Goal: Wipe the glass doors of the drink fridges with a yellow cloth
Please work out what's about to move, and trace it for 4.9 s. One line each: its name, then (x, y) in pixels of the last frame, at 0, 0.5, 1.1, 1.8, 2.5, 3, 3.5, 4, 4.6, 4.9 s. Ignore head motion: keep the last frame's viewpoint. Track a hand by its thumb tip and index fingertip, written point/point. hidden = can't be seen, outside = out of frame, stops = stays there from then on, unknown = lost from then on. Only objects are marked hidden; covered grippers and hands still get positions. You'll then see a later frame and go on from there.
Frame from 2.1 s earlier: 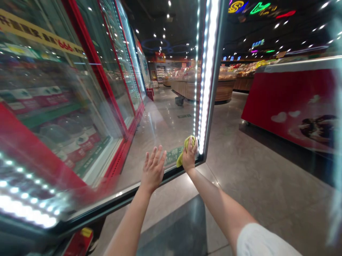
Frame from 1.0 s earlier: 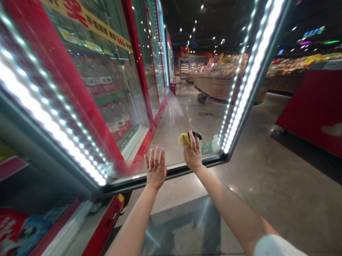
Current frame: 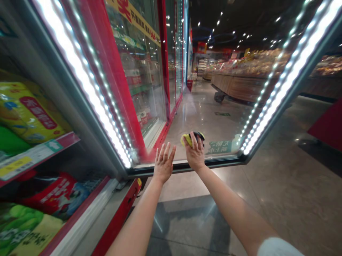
yellow and black cloth: (191, 139) (179, 139) (186, 147) (156, 150) (147, 155) (138, 147) (141, 158) (120, 163) (124, 163) (134, 163)
glass fridge door with LED strips: (179, 78) (180, 78) (183, 78) (182, 78) (177, 89) (177, 88) (179, 90) (182, 88) stops
left hand: (170, 161)/(175, 148) (180, 160)/(179, 148) (191, 153)/(200, 145) (163, 158)/(166, 147) (153, 159)/(153, 148) (147, 150)/(139, 141) (147, 163)/(140, 155) (128, 164)/(131, 150) (128, 162)/(132, 148) (134, 172)/(135, 157)
right hand: (190, 147)/(184, 138) (183, 146)/(184, 129) (205, 150)/(200, 137) (202, 148)/(199, 134) (189, 152)/(184, 140) (190, 154)/(185, 141) stops

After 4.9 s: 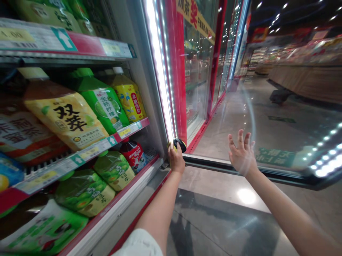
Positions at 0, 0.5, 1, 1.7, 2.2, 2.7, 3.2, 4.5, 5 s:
yellow and black cloth: (177, 146) (185, 146) (180, 147) (186, 159) (214, 162) (186, 160) (188, 160) (225, 159) (244, 159)
glass fridge door with LED strips: (238, 82) (238, 86) (236, 86) (238, 88) (236, 87) (236, 90) (235, 89) (230, 85) (237, 83)
left hand: (176, 153)/(178, 142) (186, 156)/(185, 144) (186, 155)/(177, 146) (191, 163)/(196, 157) (225, 168)/(230, 162) (189, 165)/(196, 158) (191, 166)/(196, 158) (233, 166)/(242, 156) (254, 168)/(264, 169)
right hand: (231, 152)/(231, 137) (233, 154)/(229, 143) (234, 155)/(230, 143) (237, 152)/(228, 140) (241, 151)/(229, 140) (240, 152)/(230, 141) (241, 152)/(229, 141) (309, 185)/(294, 170) (314, 185)/(298, 172)

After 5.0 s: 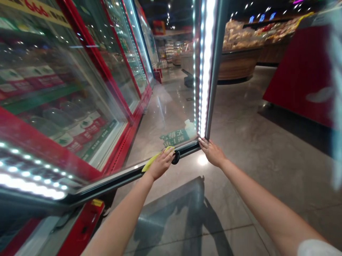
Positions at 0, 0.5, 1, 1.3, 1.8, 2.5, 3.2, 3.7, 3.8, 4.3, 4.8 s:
yellow and black cloth: (159, 158) (182, 146) (184, 143) (189, 124) (181, 149) (175, 158) (156, 168) (111, 193) (105, 196) (93, 203) (132, 182)
glass fridge door with LED strips: (115, 85) (121, 83) (128, 83) (128, 82) (126, 87) (121, 85) (115, 87) (114, 99) (113, 100) (109, 100) (107, 94)
left hand: (169, 161)/(176, 157) (193, 149)/(198, 143) (195, 145)/(201, 142) (194, 130)/(201, 122) (194, 152)/(197, 147) (187, 160)/(192, 153) (167, 171)/(174, 166) (128, 190)/(136, 184) (122, 193)/(130, 186) (111, 197)/(119, 190) (149, 179)/(155, 172)
right hand: (205, 149)/(197, 145) (208, 150)/(200, 147) (207, 149)/(201, 147) (206, 147)/(199, 145) (206, 148)/(198, 145) (205, 150)/(195, 145) (177, 162)/(168, 159) (130, 185)/(124, 184) (123, 189)/(116, 188) (116, 194)/(103, 190) (155, 174)/(143, 169)

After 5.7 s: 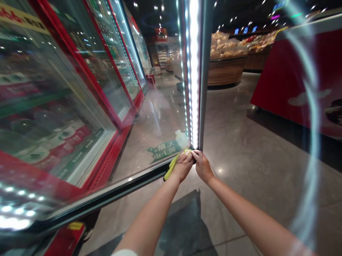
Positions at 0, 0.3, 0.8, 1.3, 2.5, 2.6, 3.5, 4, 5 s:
yellow and black cloth: (176, 162) (172, 150) (167, 147) (181, 125) (153, 41) (170, 40) (186, 153) (170, 148) (184, 149)
glass fridge door with LED strips: (104, 92) (97, 84) (93, 78) (83, 71) (27, 25) (32, 31) (87, 83) (73, 88) (70, 76)
left hand: (190, 162)/(194, 157) (186, 153)/(192, 148) (186, 149)/(191, 146) (184, 137)/(194, 126) (158, 72)/(163, 44) (171, 69)/(182, 43) (184, 163)/(193, 158) (166, 165)/(169, 145) (160, 155)/(162, 138)
right hand: (197, 158)/(188, 151) (197, 149)/(191, 139) (193, 152)/(190, 142) (195, 142)/(189, 132) (167, 89)/(159, 57) (179, 86)/(173, 57) (190, 164)/(186, 164) (171, 161)/(171, 146) (185, 154)/(181, 143)

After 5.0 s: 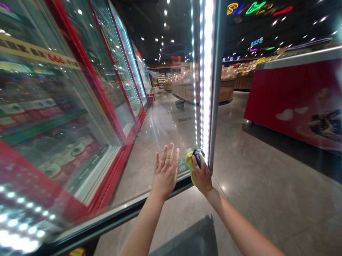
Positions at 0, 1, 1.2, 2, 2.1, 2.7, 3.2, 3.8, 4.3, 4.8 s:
yellow and black cloth: (193, 161) (159, 150) (182, 133) (103, 134) (88, 150) (59, 172) (16, 190) (137, 196) (192, 168) (209, 143)
glass fridge door with LED strips: (112, 103) (82, 99) (76, 98) (88, 93) (93, 94) (94, 97) (96, 105) (96, 107) (107, 110) (119, 96)
left hand: (174, 166)/(178, 150) (137, 172)/(137, 156) (129, 177)/(127, 160) (91, 200)/(72, 189) (86, 204)/(66, 194) (53, 228)/(34, 214) outside/(8, 235) (102, 207)/(99, 192) (167, 184)/(171, 171) (189, 170)/(196, 155)
right hand: (194, 165)/(191, 155) (163, 158)/(149, 157) (179, 141)/(177, 128) (105, 146)/(89, 134) (91, 162)/(67, 156) (64, 185)/(30, 186) (20, 208)/outside (129, 214)/(120, 220) (188, 179)/(186, 180) (205, 152)/(199, 152)

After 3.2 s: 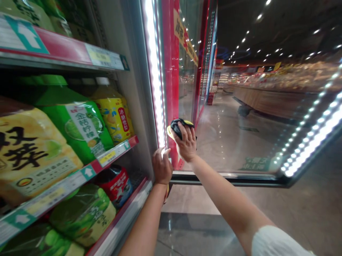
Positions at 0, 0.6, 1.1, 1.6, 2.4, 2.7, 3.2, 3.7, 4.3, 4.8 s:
yellow and black cloth: (179, 129) (216, 171) (284, 179) (341, 165) outside outside outside outside (338, 223) outside
glass fridge door with LED strips: (230, 89) (230, 90) (231, 95) (257, 85) outside outside outside outside outside outside
left hand: (165, 157)/(171, 150) (205, 164)/(212, 152) (254, 178)/(268, 169) (289, 179)/(313, 169) outside outside outside outside outside outside
right hand: (175, 139)/(169, 131) (207, 180)/(201, 180) (276, 187)/(272, 187) (329, 172)/(318, 167) outside outside outside outside (326, 193)/(316, 188) outside

